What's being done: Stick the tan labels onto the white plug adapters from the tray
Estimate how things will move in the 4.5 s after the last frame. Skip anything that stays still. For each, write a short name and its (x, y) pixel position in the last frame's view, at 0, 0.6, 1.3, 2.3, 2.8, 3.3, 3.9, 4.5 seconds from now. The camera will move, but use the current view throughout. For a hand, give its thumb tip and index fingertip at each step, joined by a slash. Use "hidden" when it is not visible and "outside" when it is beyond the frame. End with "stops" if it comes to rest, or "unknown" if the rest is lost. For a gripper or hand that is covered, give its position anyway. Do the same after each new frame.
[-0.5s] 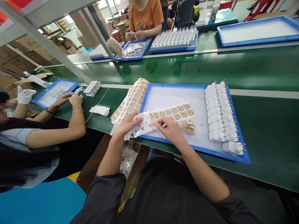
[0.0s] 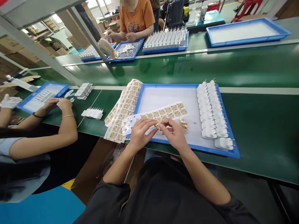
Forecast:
white plug adapter: (209, 134) (209, 134) (202, 133) (173, 128) stops
tan label: (158, 126) (181, 139) (184, 152) (178, 132) (176, 130) (175, 130) stops
left hand: (157, 129)/(158, 124) (176, 131)/(176, 121) (202, 138)/(200, 128) (177, 136)/(178, 122) (177, 136)/(176, 125) stops
right hand: (160, 125)/(160, 126) (187, 141)/(186, 142) (198, 153)/(199, 155) (183, 128)/(184, 128) (182, 126)/(183, 127) (181, 127)/(182, 127) (179, 127)/(180, 126) (179, 126)/(179, 127)

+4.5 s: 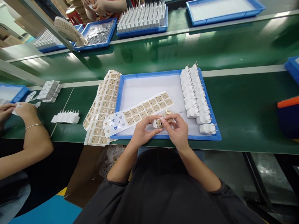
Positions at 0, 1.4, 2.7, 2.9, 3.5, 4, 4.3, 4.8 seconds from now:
white plug adapter: (157, 124) (157, 123) (157, 123) (157, 124) (157, 126) (124, 110) (79, 114) (79, 117)
left hand: (162, 129)/(160, 118) (162, 129)/(159, 118) (160, 130)/(154, 122) (160, 129)/(156, 125) (161, 132)/(156, 122) (122, 117)/(115, 106) (81, 117)/(75, 113) (110, 115)/(108, 109)
right hand: (163, 120)/(164, 120) (163, 120)/(165, 120) (160, 121)/(158, 118) (159, 122)/(157, 120) (162, 125)/(160, 124) (169, 114)/(167, 109) (167, 115)/(165, 112) (167, 116)/(164, 113)

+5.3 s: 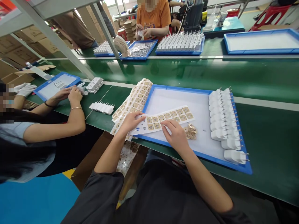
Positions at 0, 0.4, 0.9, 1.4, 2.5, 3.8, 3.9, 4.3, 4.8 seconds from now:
white plug adapter: (218, 135) (218, 135) (218, 135) (218, 135) (188, 138) (189, 141) (189, 141) (187, 140) (188, 139)
tan label: (149, 119) (153, 122) (172, 126) (174, 161) (190, 156) (190, 142) (190, 142) (186, 141) (186, 143)
left hand: (146, 117)/(145, 116) (150, 118)/(149, 122) (142, 121)/(140, 118) (207, 134)/(223, 135) (188, 146)/(190, 132) (191, 149)/(194, 136) (190, 149)/(194, 137) (188, 147)/(191, 134) (186, 145)/(188, 136)
right hand: (163, 127)/(159, 125) (153, 120)/(151, 121) (173, 127)/(171, 127) (182, 159)/(181, 162) (200, 150)/(199, 150) (197, 139)/(200, 138) (197, 139)/(200, 138) (194, 137)/(195, 133) (192, 138)/(192, 134)

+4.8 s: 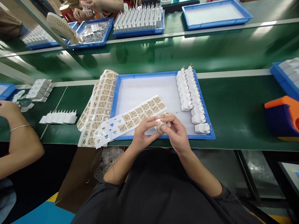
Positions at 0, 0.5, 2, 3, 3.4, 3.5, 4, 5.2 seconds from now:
white backing strip of tan labels: (130, 120) (130, 120) (130, 120) (125, 118) (124, 120) (125, 121) (125, 118) (129, 117)
white plug adapter: (159, 126) (159, 127) (74, 117) stops
white plug adapter: (202, 128) (202, 128) (202, 128) (202, 128) (202, 128) (202, 128) (202, 128) (163, 126)
tan label: hidden hidden (116, 130) (116, 130) (119, 131) (120, 131) (142, 134) (166, 150)
left hand: (161, 133)/(159, 124) (162, 132)/(161, 125) (79, 118)/(68, 116) (113, 126)/(106, 126) (114, 127)/(110, 126) (114, 126)/(111, 126) (117, 116)/(113, 111) (164, 135)/(160, 124)
right hand: (162, 126)/(161, 121) (164, 125)/(162, 124) (166, 117)/(165, 114) (128, 129)/(122, 130) (120, 131)/(117, 132) (120, 130)/(118, 133) (148, 130)/(148, 131) (171, 143)/(171, 143)

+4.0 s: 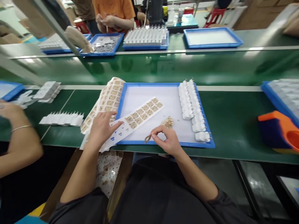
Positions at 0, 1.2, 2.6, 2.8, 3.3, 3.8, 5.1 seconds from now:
white plug adapter: (202, 136) (168, 133) (165, 135) (165, 135) (165, 134) (166, 134) (157, 131)
tan label: (148, 139) (172, 155) (167, 135) (166, 135) (164, 134) (166, 138) (167, 122)
left hand: (123, 120)/(119, 115) (168, 141)/(164, 130) (166, 140)/(165, 128) (166, 140)/(165, 129) (163, 139)/(160, 130) (165, 138)/(163, 134) (160, 136)/(154, 127)
right hand: (153, 135)/(153, 136) (176, 148)/(176, 148) (172, 131)/(174, 131) (171, 131)/(172, 131) (163, 138)/(166, 127) (167, 132)/(167, 130) (166, 125)/(164, 116)

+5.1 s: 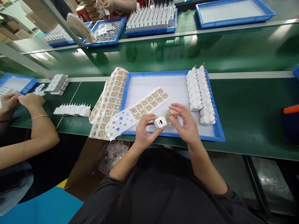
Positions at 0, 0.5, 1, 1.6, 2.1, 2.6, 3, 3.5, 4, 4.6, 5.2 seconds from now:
white backing strip of tan labels: (137, 111) (137, 111) (137, 111) (137, 111) (137, 111) (134, 114) (132, 115) (141, 119) (142, 113) (132, 110) (132, 110)
white plug adapter: (160, 123) (163, 123) (120, 108) (86, 96) stops
white plug adapter: (196, 106) (196, 106) (196, 106) (196, 106) (196, 106) (196, 106) (196, 106) (196, 106) (196, 106) (196, 106) (162, 123)
tan label: hidden hidden hidden hidden hidden (130, 114) (130, 114) (140, 120) (158, 129) (164, 135) (165, 135)
left hand: (163, 127)/(157, 118) (163, 127)/(160, 121) (124, 112)/(119, 103) (90, 97)/(83, 94) (130, 113)/(128, 107) (125, 116)/(122, 107) (125, 115)/(125, 117) (133, 117)/(132, 120) (130, 104)/(129, 99) (190, 106)/(194, 107) (162, 128)/(159, 117)
right hand: (170, 117)/(168, 107) (160, 121)/(160, 115) (169, 116)/(168, 115) (164, 119)/(166, 118) (162, 122)/(162, 122) (150, 126)/(148, 125) (137, 120)/(132, 119) (137, 117)/(134, 118) (165, 126)/(164, 128) (171, 134)/(170, 134) (176, 130)/(173, 129)

